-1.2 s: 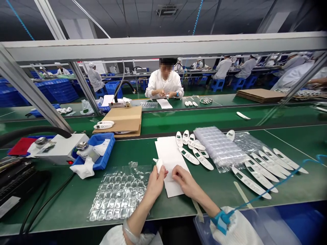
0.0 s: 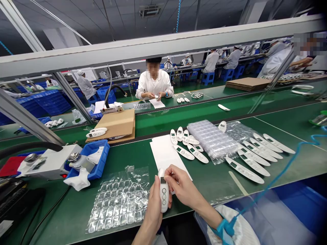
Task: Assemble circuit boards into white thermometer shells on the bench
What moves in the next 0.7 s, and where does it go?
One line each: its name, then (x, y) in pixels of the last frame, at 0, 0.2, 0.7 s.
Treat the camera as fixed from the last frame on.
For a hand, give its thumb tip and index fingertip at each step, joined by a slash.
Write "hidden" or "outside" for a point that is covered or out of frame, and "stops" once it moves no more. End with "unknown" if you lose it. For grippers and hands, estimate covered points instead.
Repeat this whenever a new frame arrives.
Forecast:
white thermometer with display and buttons: (163, 191) (164, 192) (154, 193)
left hand: (159, 176)/(169, 189) (160, 177)/(169, 190) (152, 178)/(158, 178)
right hand: (165, 175)/(167, 181) (165, 176)/(167, 181) (157, 175)/(160, 178)

